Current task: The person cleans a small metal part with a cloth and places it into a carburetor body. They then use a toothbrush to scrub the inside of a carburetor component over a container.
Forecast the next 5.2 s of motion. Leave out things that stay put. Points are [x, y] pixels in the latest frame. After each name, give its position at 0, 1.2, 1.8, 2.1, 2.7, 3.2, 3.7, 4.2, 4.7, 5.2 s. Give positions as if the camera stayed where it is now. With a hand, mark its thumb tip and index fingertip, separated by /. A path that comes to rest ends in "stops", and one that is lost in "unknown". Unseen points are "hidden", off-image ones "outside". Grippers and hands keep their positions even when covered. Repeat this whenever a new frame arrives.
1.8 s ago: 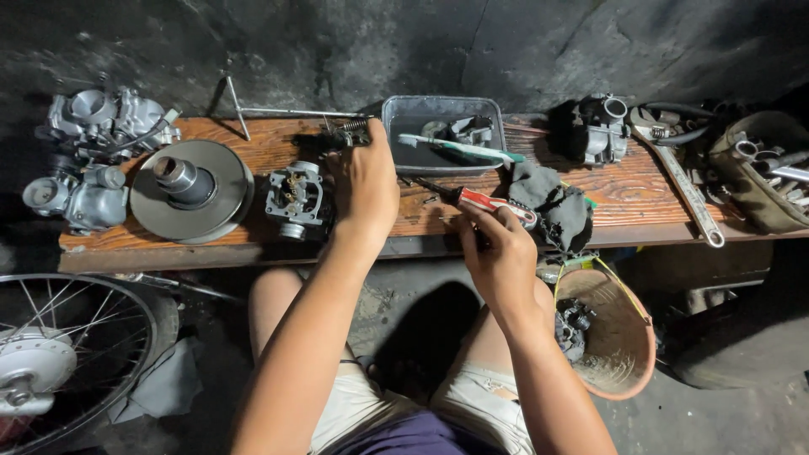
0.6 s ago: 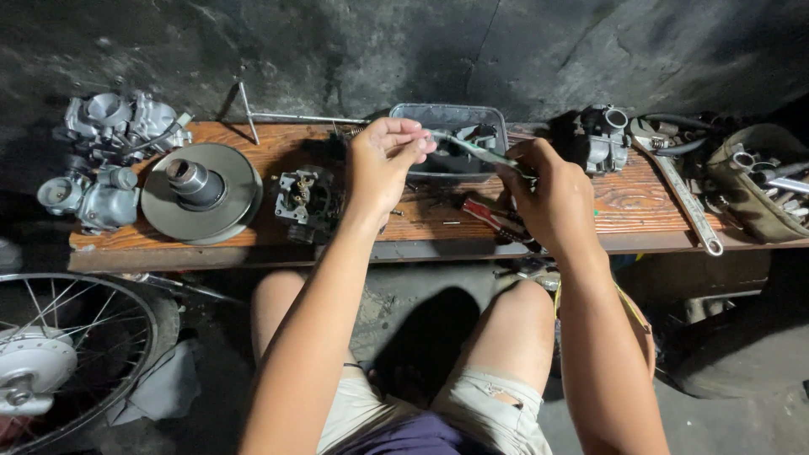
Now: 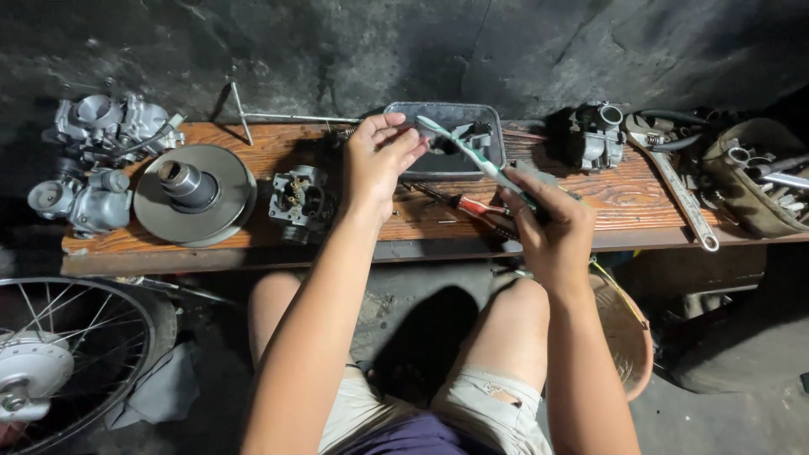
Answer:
dark grey cloth: [537, 187] [537, 187] [537, 187] [537, 187] [669, 219] [667, 211] [696, 207] [673, 208] [652, 208] [640, 208]
left hand: [415, 131]/[404, 119] [425, 126]/[401, 124] [453, 134]/[446, 123] [548, 178]/[558, 172] [586, 212]/[610, 186] [592, 207]/[596, 204] [599, 201]/[600, 202] [601, 199]/[597, 202] [600, 197]/[595, 199] [599, 193]/[594, 197]
right hand: [500, 193]/[503, 175] [501, 190]/[500, 174] [585, 213]/[590, 204] [576, 225]/[579, 220] [594, 209]/[596, 206] [609, 199]/[601, 205] [617, 200]/[606, 198] [615, 197]/[604, 194] [615, 196]/[602, 192] [618, 201]/[608, 195]

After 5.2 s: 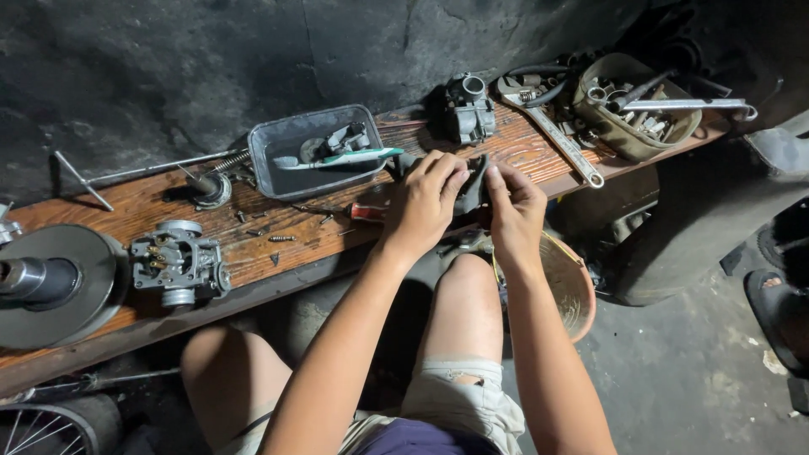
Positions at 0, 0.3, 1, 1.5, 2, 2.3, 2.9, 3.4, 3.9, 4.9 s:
dark grey cloth: [470, 188] [468, 192] [462, 195] [464, 193] [466, 198] [462, 206] [458, 211] [462, 205] [427, 202] [427, 202]
tiny metal needle valve: hidden hidden hidden hidden hidden hidden hidden hidden [472, 162] [469, 199]
left hand: [466, 169]/[465, 174] [471, 176]/[471, 175] [470, 180]/[470, 179] [469, 176]/[470, 174] [472, 175]/[470, 172] [474, 180]/[470, 175] [476, 175]/[473, 170] [478, 165]/[474, 164] [468, 165]/[468, 161] [465, 197]/[464, 196]
right hand: [492, 170]/[484, 166] [485, 174]/[477, 172] [477, 171]/[478, 169] [482, 168]/[477, 167] [482, 168]/[475, 167] [478, 170]/[476, 170] [481, 171]/[478, 173] [494, 168]/[485, 175] [501, 176]/[492, 152] [514, 190]/[529, 169]

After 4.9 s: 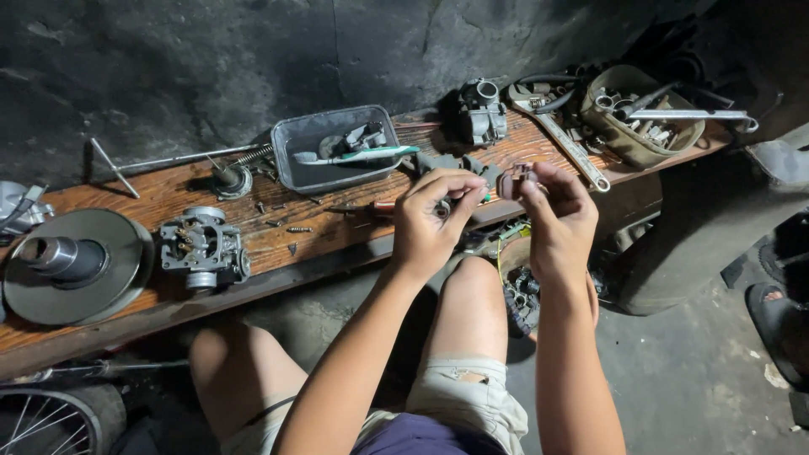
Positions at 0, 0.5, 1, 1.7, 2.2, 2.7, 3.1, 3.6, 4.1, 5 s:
reddish-brown carburetor float: [516, 182] [428, 241] [399, 270] [389, 278] [389, 285] [384, 287] [386, 287] [388, 289] [377, 286] [360, 285]
tiny metal needle valve: [487, 188] [418, 238] [386, 263] [374, 275] [374, 286] hidden hidden hidden hidden hidden
left hand: [482, 187]/[482, 185] [411, 242]/[412, 232] [378, 268]/[378, 256] [371, 282]/[360, 264] [367, 293]/[353, 279] [358, 287]/[356, 278] [367, 292]/[356, 289] [368, 293]/[362, 290] [358, 291]/[360, 282] [348, 284]/[357, 270]
right hand: [526, 185]/[540, 167] [440, 238]/[446, 226] [386, 303]/[405, 238] [380, 315]/[389, 248] [385, 322]/[387, 259] [383, 323]/[384, 264] [384, 322]/[385, 265] [382, 323]/[380, 270] [370, 316]/[369, 266] [356, 317]/[349, 262]

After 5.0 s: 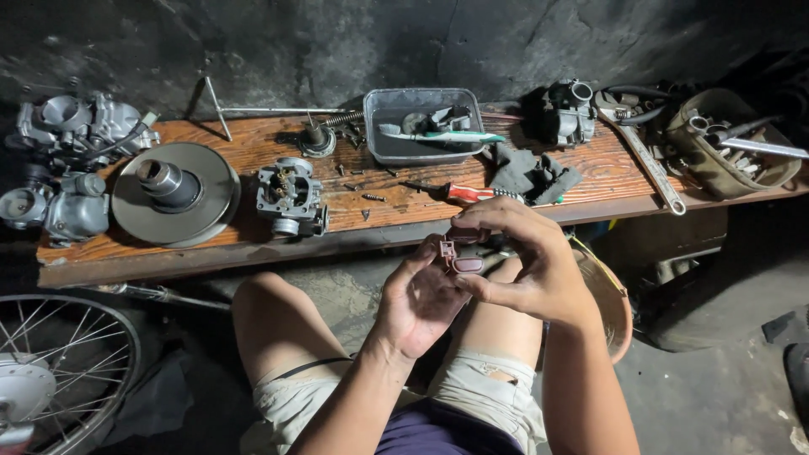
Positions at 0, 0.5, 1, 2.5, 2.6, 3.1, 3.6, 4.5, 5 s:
open carburetor body: [289, 198] [289, 198] [289, 198] [289, 198] [289, 198] [285, 195] [273, 201] [286, 199] [432, 202]
reddish-brown carburetor float: [464, 250] [484, 240] [509, 228] [440, 207] [420, 206] [313, 199] [265, 187] [393, 191] [484, 197]
left hand: [433, 251]/[440, 241] [450, 283]/[450, 264] [436, 211]/[436, 210] [341, 209]/[338, 196] [281, 202]/[285, 191] [220, 170]/[225, 168] [225, 200]/[230, 198] [212, 162]/[230, 163] [384, 166]/[395, 166]
right hand: [454, 280]/[458, 226] [471, 268]/[482, 219] [495, 254]/[509, 204] [428, 232]/[442, 189] [410, 232]/[423, 185] [296, 224]/[310, 173] [255, 204]/[267, 160] [375, 212]/[397, 172] [462, 215]/[496, 174]

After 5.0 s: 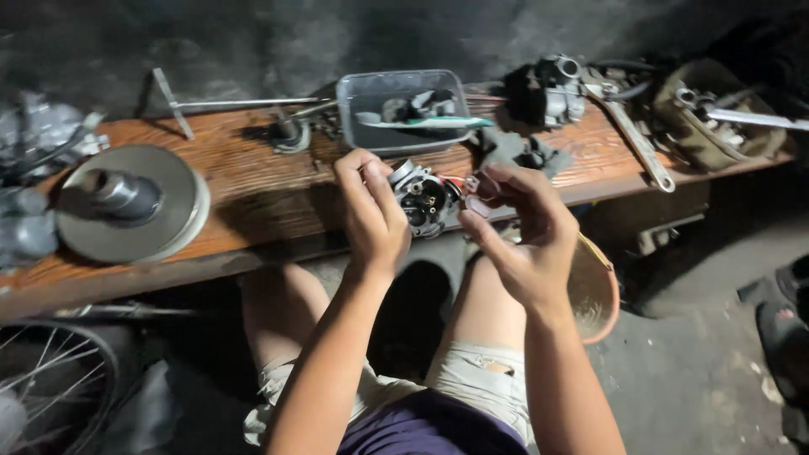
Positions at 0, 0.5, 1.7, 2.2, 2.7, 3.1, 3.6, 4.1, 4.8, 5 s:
reddish-brown carburetor float: [480, 195] [440, 188] [421, 179] [421, 185] stops
left hand: [369, 166]/[380, 165] [377, 165]/[385, 162] [369, 179]/[378, 179] [377, 179]/[383, 171] [398, 169]/[391, 158] [443, 162]/[435, 156] [416, 168]/[401, 168] [410, 168]/[403, 162] [441, 214]/[398, 142] [430, 224]/[402, 134]
right hand: [457, 215]/[492, 169] [421, 206]/[449, 161] [408, 196]/[424, 156] [407, 204]/[421, 163] [430, 185]/[441, 160] [434, 171]/[453, 147] [431, 196]/[449, 153] [413, 205]/[437, 157] [473, 169]/[472, 151] [487, 171]/[498, 155]

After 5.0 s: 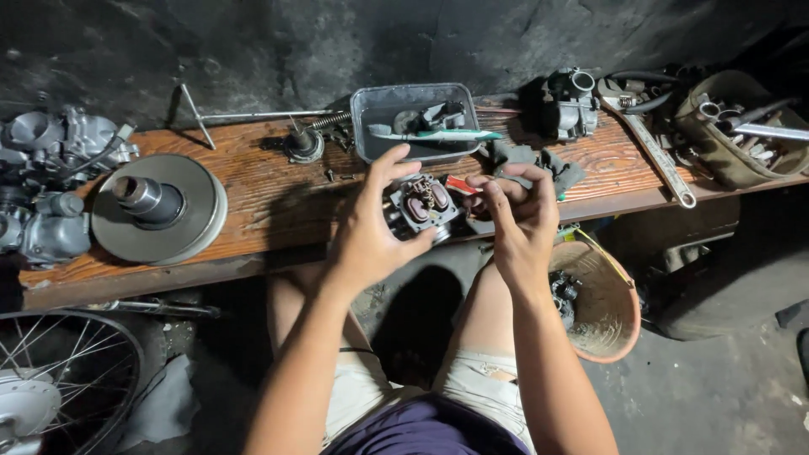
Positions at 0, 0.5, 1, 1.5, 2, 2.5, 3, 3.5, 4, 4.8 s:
left hand: [434, 236]/[407, 148] [434, 223]/[419, 171] [438, 209]/[419, 177] [439, 208]/[422, 177] [436, 206]/[418, 175] [439, 212]/[419, 173] [417, 180]/[416, 177] [419, 178]/[417, 181] [421, 179]/[417, 181] [448, 223]/[404, 180]
right hand: [491, 184]/[503, 168] [441, 183]/[439, 174] [435, 180]/[431, 172] [440, 174]/[434, 169] [442, 172]/[448, 154] [448, 174]/[442, 167] [450, 175]/[444, 175] [444, 174]/[440, 179] [435, 174]/[429, 184] [453, 194]/[438, 178]

